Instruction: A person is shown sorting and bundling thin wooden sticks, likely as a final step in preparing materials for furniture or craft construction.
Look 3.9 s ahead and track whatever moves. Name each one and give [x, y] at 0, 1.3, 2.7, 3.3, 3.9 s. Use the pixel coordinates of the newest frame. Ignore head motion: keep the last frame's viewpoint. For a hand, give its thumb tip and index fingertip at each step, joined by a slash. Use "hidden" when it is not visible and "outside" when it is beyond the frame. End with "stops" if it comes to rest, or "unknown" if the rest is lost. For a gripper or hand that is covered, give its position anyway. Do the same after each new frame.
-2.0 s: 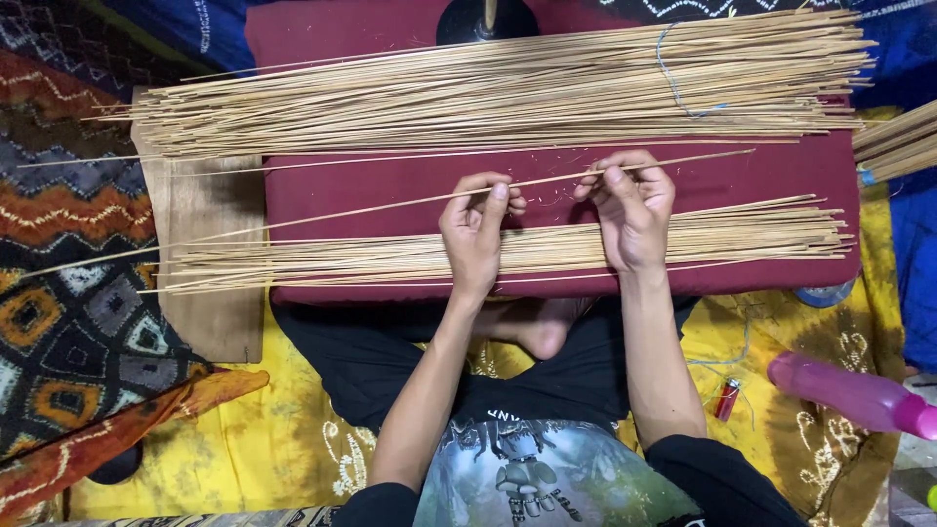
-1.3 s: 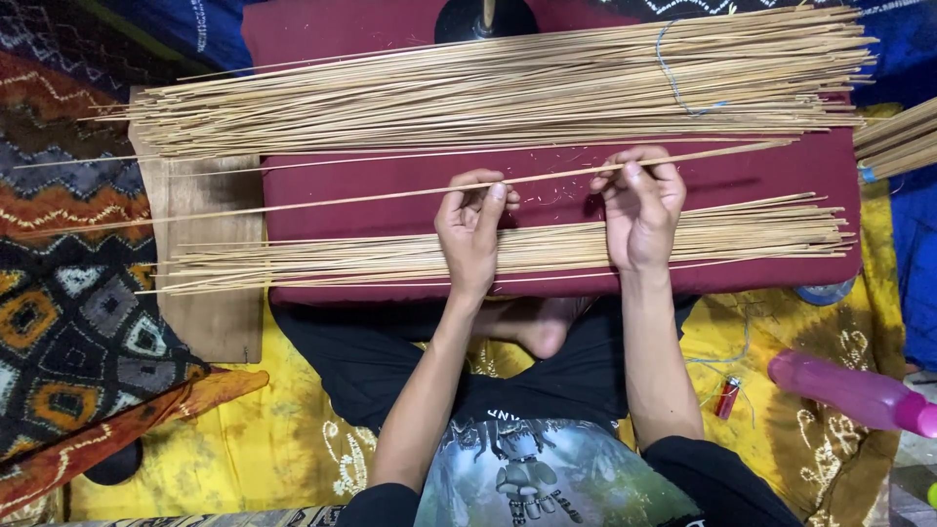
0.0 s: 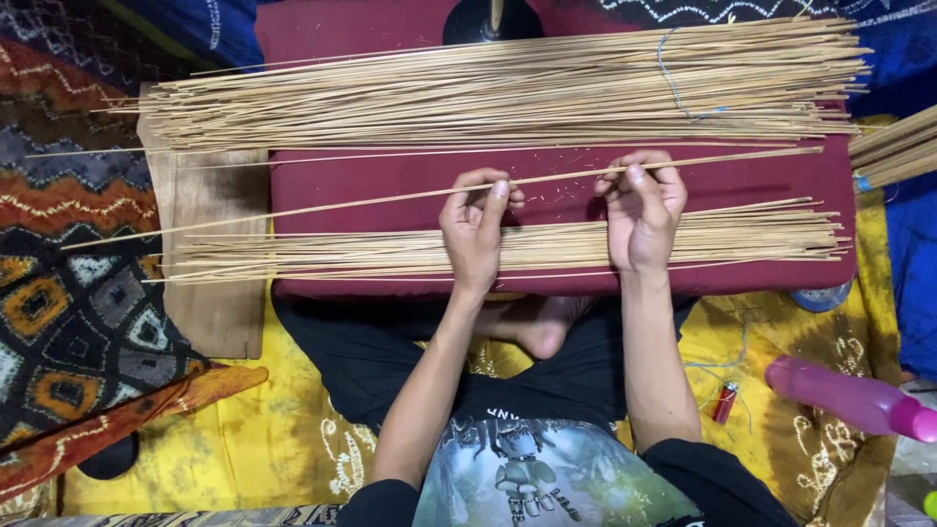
single thin wooden stick: [439, 193] [526, 178] [524, 165] [582, 161] [589, 161]
left hand: [504, 185]/[504, 177] [520, 183]/[523, 170] [505, 165]/[507, 156] [507, 165]/[509, 156] [497, 161]/[500, 153]
right hand: [635, 165]/[629, 160] [613, 163]/[606, 155] [616, 153]/[611, 145] [594, 160]/[590, 151] [604, 153]/[599, 146]

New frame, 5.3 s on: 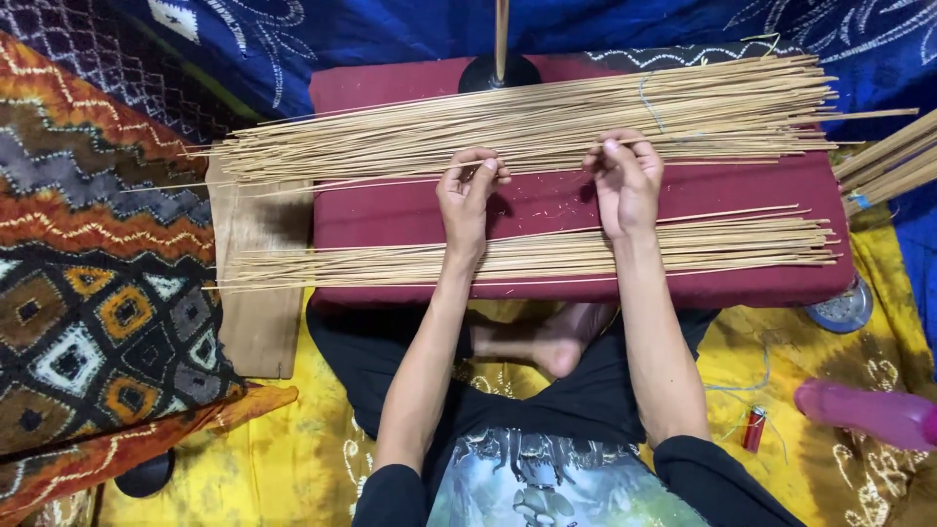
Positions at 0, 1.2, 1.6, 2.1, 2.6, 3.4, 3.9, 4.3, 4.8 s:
single thin wooden stick: [586, 151] [585, 151] [571, 143] [570, 146] [564, 149] [543, 151] [548, 150] [552, 146] [556, 149]
left hand: [492, 160]/[495, 152] [488, 161]/[491, 156] [504, 156]/[498, 147] [484, 149]/[487, 141] [496, 156]/[495, 149] [430, 145]/[433, 142] [275, 165]/[283, 164] [214, 185]/[228, 176] [312, 160]/[315, 163]
right hand: [610, 142]/[609, 136] [606, 139]/[602, 135] [599, 134]/[592, 131] [601, 137]/[595, 133] [577, 146]/[572, 143] [594, 141]/[588, 140] stops

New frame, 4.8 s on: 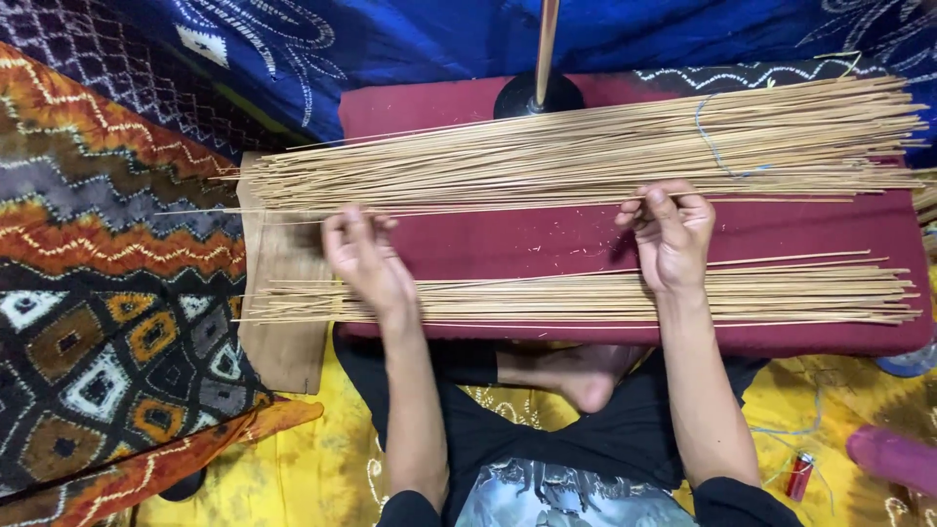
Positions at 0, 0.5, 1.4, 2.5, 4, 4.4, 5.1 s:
single thin wooden stick: [608, 202] [621, 208] [438, 224] [608, 366] [622, 367] hidden hidden
small bundle of thin wooden sticks: [571, 299] [571, 299] [571, 299] [571, 299] [618, 291] [603, 366] [618, 289]
left hand: [349, 210]/[352, 211] [576, 213]/[578, 207] [462, 218]/[464, 212] [563, 365]/[574, 358] [518, 304]/[522, 287] [526, 390]/[523, 357] [512, 309]/[515, 291]
right hand: [657, 189]/[649, 190] [620, 204]/[613, 201] [758, 180]/[748, 178] [651, 374]/[643, 362] [713, 299]/[728, 295] [681, 382]/[693, 372] [720, 305]/[714, 289]

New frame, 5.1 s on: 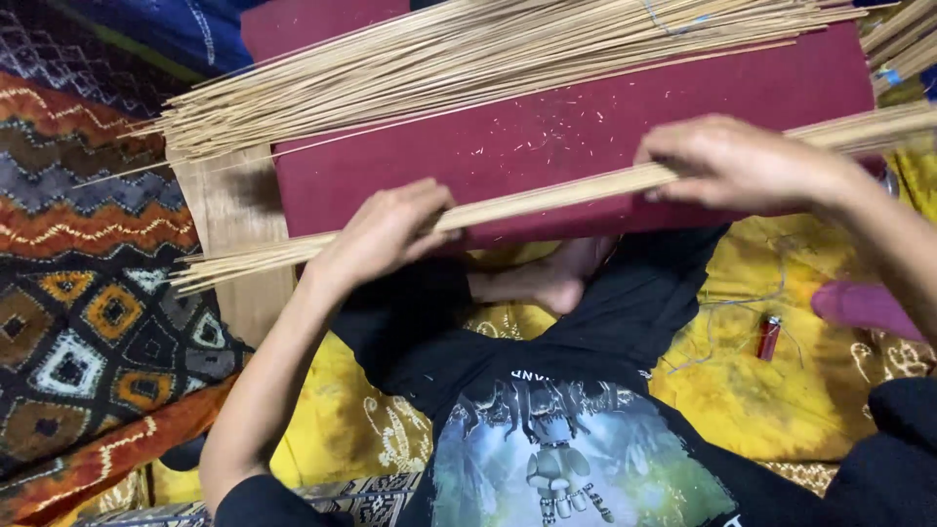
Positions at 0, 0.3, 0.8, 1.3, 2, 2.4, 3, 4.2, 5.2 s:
small bundle of thin wooden sticks: [556, 195] [552, 163] [551, 163] [546, 178] [546, 178] [547, 179] [545, 170] [542, 165] [520, 171]
left hand: [442, 234]/[441, 214] [451, 211]/[438, 188] [445, 207]/[437, 182] [438, 216]/[435, 194] [446, 213]/[433, 203] [440, 218]/[437, 196] [438, 210]/[439, 191] [439, 206]/[435, 187] [428, 205]/[428, 197]
right hand: [664, 194]/[658, 178] [647, 163]/[637, 144] [649, 157]/[635, 141] [640, 177]/[634, 156] [635, 177]/[629, 171] [637, 180]/[636, 173] [635, 170]/[636, 165] [634, 165]/[632, 157] [626, 175]/[624, 166]

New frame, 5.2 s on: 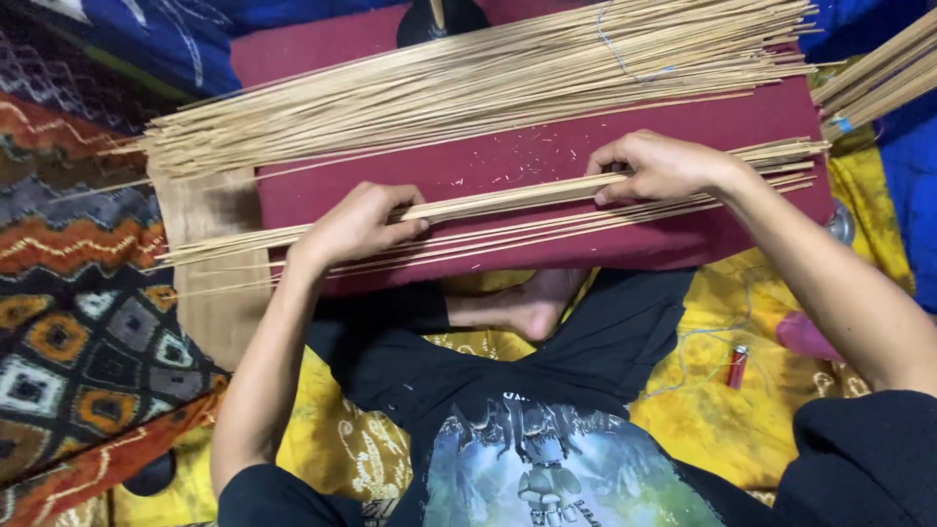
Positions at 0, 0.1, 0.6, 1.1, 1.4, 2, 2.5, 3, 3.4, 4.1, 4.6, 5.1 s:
small bundle of thin wooden sticks: [505, 199] [504, 196] [507, 194] [489, 184] [498, 192] [509, 188] [506, 192] [501, 189] stops
left hand: [418, 228]/[417, 221] [418, 229]/[415, 221] [423, 227]/[419, 216] [399, 219]/[401, 186] [405, 225]/[405, 198] [414, 227]/[411, 207] [405, 232]/[407, 214] [405, 229]/[408, 206] [409, 221]/[403, 205] [413, 229]/[408, 190] [414, 221]/[414, 199] [407, 227]/[405, 208]
right hand: [603, 205]/[601, 197] [603, 202]/[603, 192] [606, 199]/[608, 189] [603, 188]/[603, 177] [602, 193]/[606, 186] [599, 190]/[593, 181] [600, 194]/[594, 184] [601, 188]/[593, 179] [597, 192]/[594, 181] [601, 179]/[593, 160] [598, 188]/[590, 174] [596, 187]/[587, 173]

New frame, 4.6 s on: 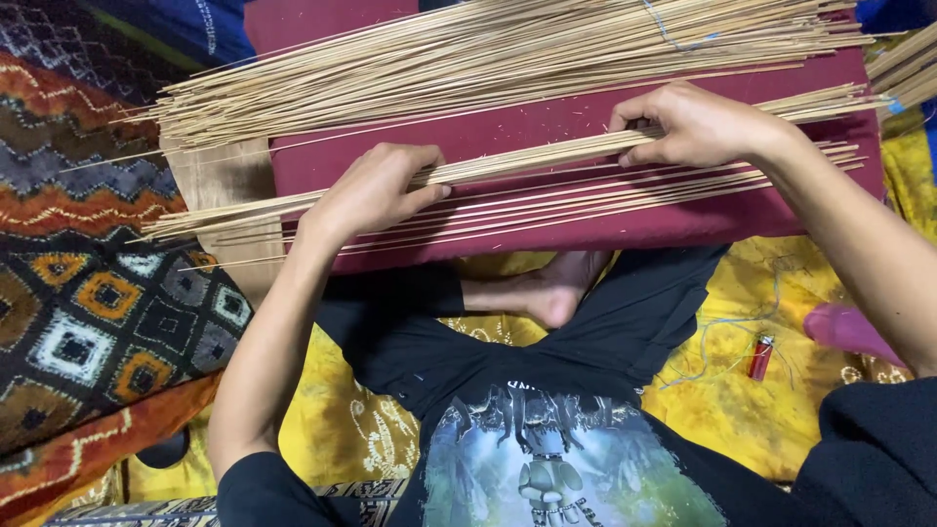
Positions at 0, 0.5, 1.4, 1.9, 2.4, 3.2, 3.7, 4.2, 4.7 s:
left hand: [435, 193]/[435, 170] [427, 200]/[425, 180] [433, 208]/[424, 198] [427, 204]/[420, 191] [430, 205]/[422, 198] [424, 206]/[418, 200] [429, 204]/[421, 202] [422, 206]/[425, 187] [418, 194]/[424, 179]
right hand: [629, 162]/[621, 147] [627, 161]/[617, 146] [630, 172]/[628, 160] [626, 172]/[626, 163] [626, 177]/[627, 169] [626, 172]/[627, 166] [623, 176]/[624, 168] [628, 160]/[617, 149] [625, 159]/[621, 151]

